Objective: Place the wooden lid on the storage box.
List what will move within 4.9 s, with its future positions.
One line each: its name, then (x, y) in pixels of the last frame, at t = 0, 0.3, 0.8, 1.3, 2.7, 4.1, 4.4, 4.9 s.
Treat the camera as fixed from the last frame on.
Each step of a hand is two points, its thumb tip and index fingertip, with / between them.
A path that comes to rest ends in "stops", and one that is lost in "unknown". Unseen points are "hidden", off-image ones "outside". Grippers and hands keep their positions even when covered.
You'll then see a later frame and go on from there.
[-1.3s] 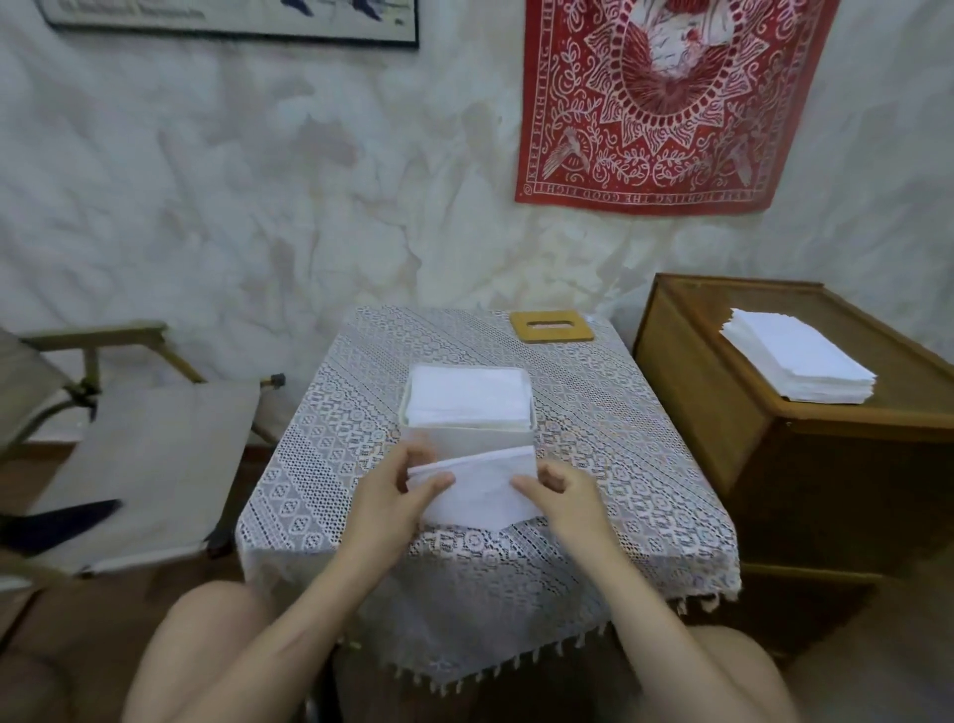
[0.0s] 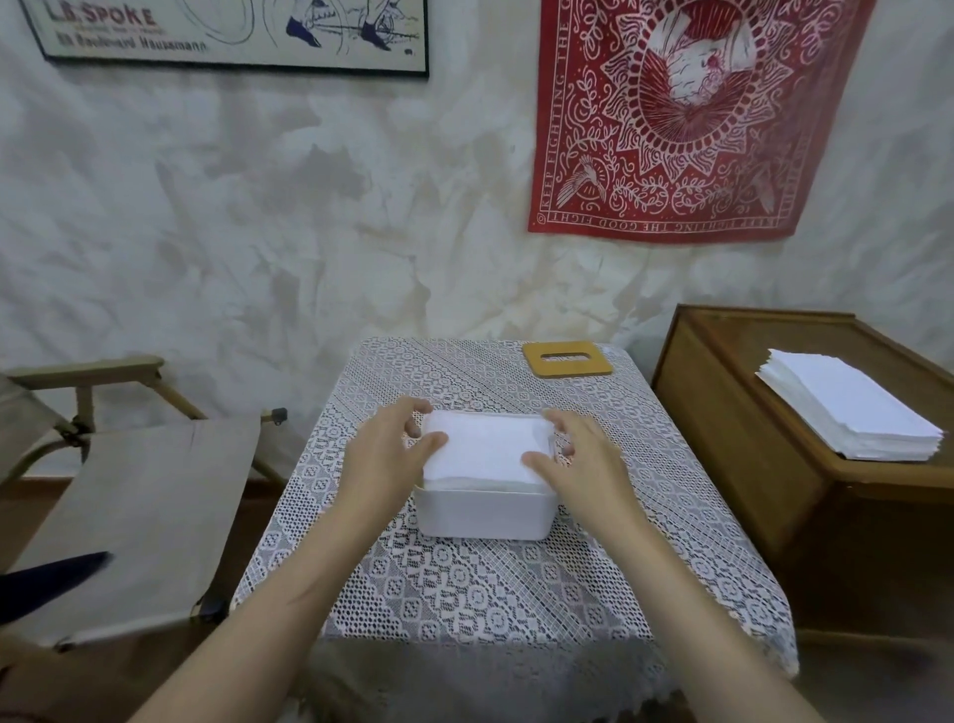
wooden lid with slot: (566, 358) (566, 358) (566, 358) (566, 358) (563, 352) (484, 442) (488, 433) (488, 451)
left hand: (437, 427)/(430, 408) (452, 448)/(443, 426) (479, 392)/(465, 370) (536, 362)/(527, 339) (541, 368)/(539, 352) (437, 478)/(436, 435) (439, 470)/(437, 429) (437, 499)/(436, 455)
right hand: (527, 452)/(541, 415) (510, 462)/(521, 429) (544, 409)/(550, 387) (576, 368)/(579, 355) (576, 367)/(586, 354) (527, 483)/(530, 453) (531, 474)/(536, 450) (529, 495)/(534, 460)

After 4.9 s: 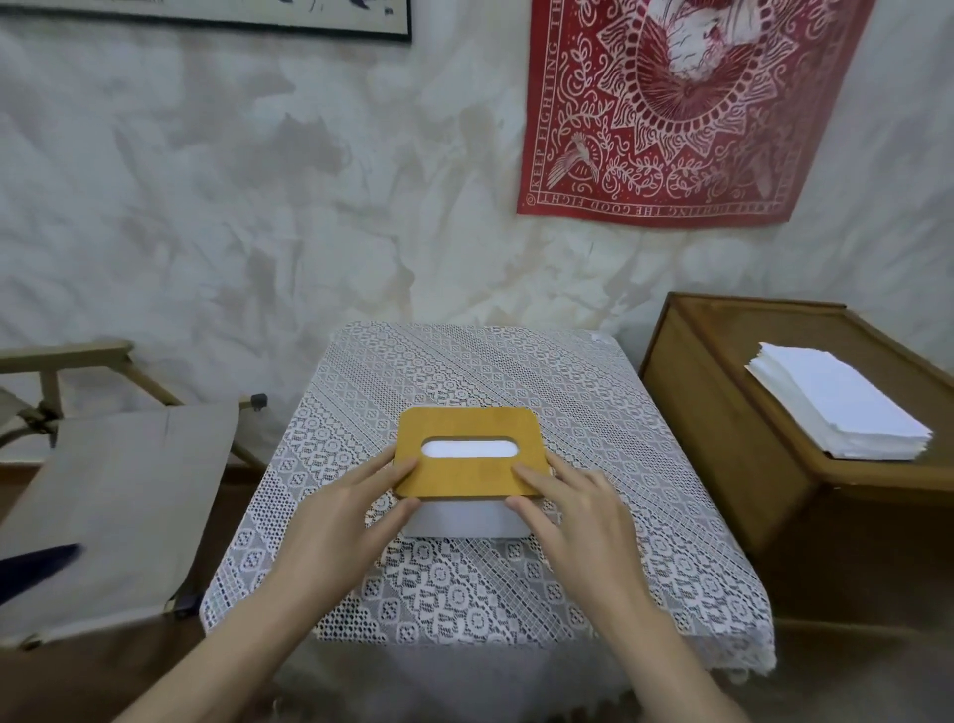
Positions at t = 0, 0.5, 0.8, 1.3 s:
left hand: (416, 499)/(415, 452) (415, 476)/(418, 447) (412, 464)/(413, 433) (418, 461)/(413, 422)
right hand: (512, 495)/(518, 458) (517, 462)/(514, 454) (509, 457)/(523, 426) (509, 460)/(526, 423)

